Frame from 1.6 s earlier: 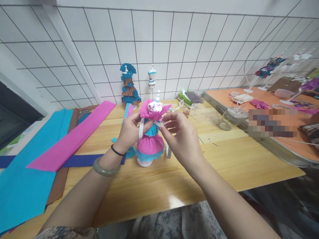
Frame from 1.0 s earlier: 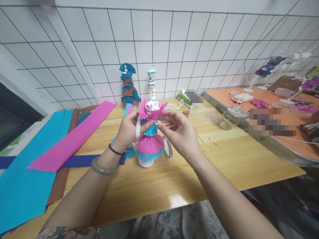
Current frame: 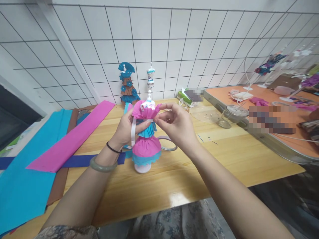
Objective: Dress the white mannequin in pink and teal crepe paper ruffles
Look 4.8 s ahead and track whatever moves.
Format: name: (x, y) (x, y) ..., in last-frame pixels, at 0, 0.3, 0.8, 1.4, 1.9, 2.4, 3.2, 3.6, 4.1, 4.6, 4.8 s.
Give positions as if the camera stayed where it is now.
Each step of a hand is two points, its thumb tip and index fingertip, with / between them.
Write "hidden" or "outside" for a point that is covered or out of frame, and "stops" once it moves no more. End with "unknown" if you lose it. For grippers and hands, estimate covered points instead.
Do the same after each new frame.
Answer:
white mannequin in pink and teal paper dress: (147, 135) (147, 135) (147, 135) (145, 137) (147, 137) (146, 141) (148, 142) (148, 141) stops
roll of double-sided tape: (167, 143) (164, 144) (167, 146) (167, 147) (168, 149) (166, 151) (168, 150) (169, 152) (170, 152) (168, 155) (167, 155)
white tape backing strip: (134, 131) (132, 131) (133, 130) (135, 132) (140, 134) (137, 132) (132, 133) (133, 132) (135, 131) (138, 131) (138, 131)
left hand: (154, 124)/(150, 109) (152, 122)/(150, 112) (152, 121)/(151, 113) (155, 125)/(152, 108) (160, 130)/(155, 110) (158, 128)/(156, 116) (156, 126)/(159, 119) (157, 126)/(160, 117) (158, 126)/(157, 118) (157, 125)/(155, 118) (157, 125)/(154, 119)
right hand: (158, 120)/(158, 109) (156, 120)/(157, 107) (157, 120)/(160, 107) (160, 123)/(160, 108) (162, 127)/(166, 117) (162, 125)/(166, 114) (162, 125)/(172, 108) (162, 125)/(170, 110) (160, 127)/(172, 109) (161, 126)/(171, 111) (160, 127)/(171, 111)

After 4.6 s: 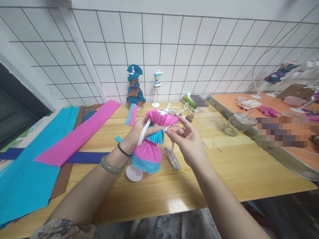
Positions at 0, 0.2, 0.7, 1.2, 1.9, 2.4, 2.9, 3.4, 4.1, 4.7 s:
white mannequin in pink and teal paper dress: (152, 141) (152, 141) (151, 141) (151, 141) (154, 142) (154, 144) (156, 146) (162, 148) (162, 150) (163, 147)
white tape backing strip: (143, 132) (143, 132) (143, 132) (143, 133) (144, 132) (143, 133) (139, 138) (142, 136) (151, 136) (151, 134)
left hand: (162, 128)/(160, 121) (162, 127)/(160, 121) (162, 130)/(159, 122) (162, 129)/(160, 121) (165, 129)/(164, 123) (166, 130)/(162, 127) (163, 130)/(165, 124) (157, 117)/(165, 122) (163, 131)/(163, 130) (162, 128)/(163, 128)
right hand: (167, 129)/(177, 114) (166, 130)/(176, 114) (167, 130)/(179, 116) (167, 132)/(180, 115) (166, 129)/(176, 117) (163, 130)/(169, 121) (167, 132)/(169, 125) (171, 133)/(172, 125) (173, 133)/(174, 127) (178, 130)/(180, 128)

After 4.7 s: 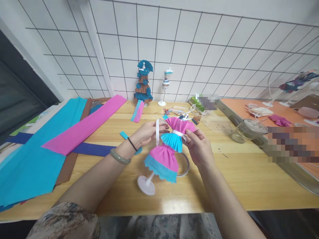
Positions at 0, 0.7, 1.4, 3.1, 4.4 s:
white mannequin in pink and teal paper dress: (168, 146) (164, 142) (161, 151) (168, 131) (151, 133)
white tape backing strip: (158, 132) (154, 128) (152, 123) (175, 178) (172, 173)
left hand: (169, 128)/(170, 127) (168, 127)/(168, 123) (165, 120)/(168, 117) (167, 186)/(160, 197) (165, 127)/(165, 115)
right hand: (186, 130)/(187, 129) (184, 133)/(189, 123) (188, 152)/(188, 147) (201, 114)/(200, 129) (166, 137)/(166, 140)

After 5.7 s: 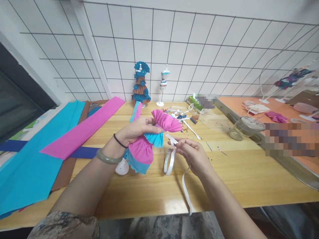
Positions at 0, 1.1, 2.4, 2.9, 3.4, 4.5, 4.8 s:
white mannequin in pink and teal paper dress: (150, 139) (152, 143) hidden (151, 140) (149, 140) (145, 134) (144, 133)
roll of double-sided tape: (169, 161) (166, 163) (159, 168) stops
yellow and black thread snips: (198, 152) (198, 152) (182, 147) (171, 138) (170, 138) (184, 143) (193, 149)
white tape backing strip: (184, 181) (187, 185) (165, 184) stops
left hand: (165, 132)/(163, 127) (168, 140)/(165, 135) unknown
right hand: (176, 143)/(176, 148) (180, 159)/(179, 163) (180, 148)/(180, 147) (171, 139)/(174, 143) (167, 138)/(170, 139) (183, 145)/(186, 143) (192, 151)/(194, 149)

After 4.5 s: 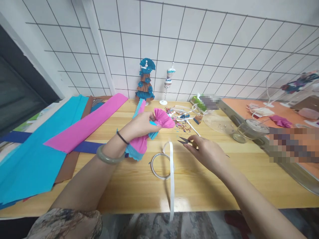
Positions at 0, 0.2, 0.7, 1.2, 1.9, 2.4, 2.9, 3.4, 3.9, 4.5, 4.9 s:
white mannequin in pink and teal paper dress: (149, 131) (148, 130) (148, 127) (148, 128) (148, 129) (148, 130) (148, 130) (145, 126) (150, 125) stops
yellow and black thread snips: (188, 142) (196, 149) (196, 150) (183, 151) (178, 149) (194, 147) (196, 141) stops
white tape backing strip: (172, 180) (172, 180) (172, 180) (172, 180) (172, 180) (172, 180) (191, 130) (203, 96) hidden hidden hidden
right hand: (187, 144)/(189, 143) (195, 151)/(197, 149) (195, 152)/(196, 150) (185, 154)/(183, 147) (183, 153)/(178, 147) (197, 151)/(195, 144) unknown

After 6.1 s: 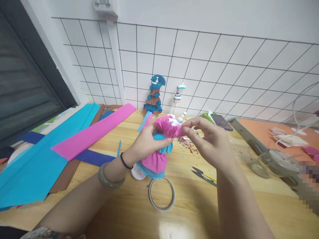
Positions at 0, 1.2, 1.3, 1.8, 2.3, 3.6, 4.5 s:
white mannequin in pink and teal paper dress: (160, 145) (160, 146) (160, 146) (160, 147) (161, 142) (162, 144) (162, 152)
left hand: (175, 139)/(172, 125) (176, 140)/(173, 127) (175, 140)/(173, 127) (176, 141)/(174, 127) (172, 140)/(170, 131) (171, 143)/(170, 137) (171, 132)/(172, 126)
right hand: (186, 127)/(183, 132) (185, 132)/(183, 118) (185, 131)/(183, 119) (186, 131)/(183, 119) (174, 138)/(179, 120) (184, 126)/(185, 126) (189, 120)/(194, 106)

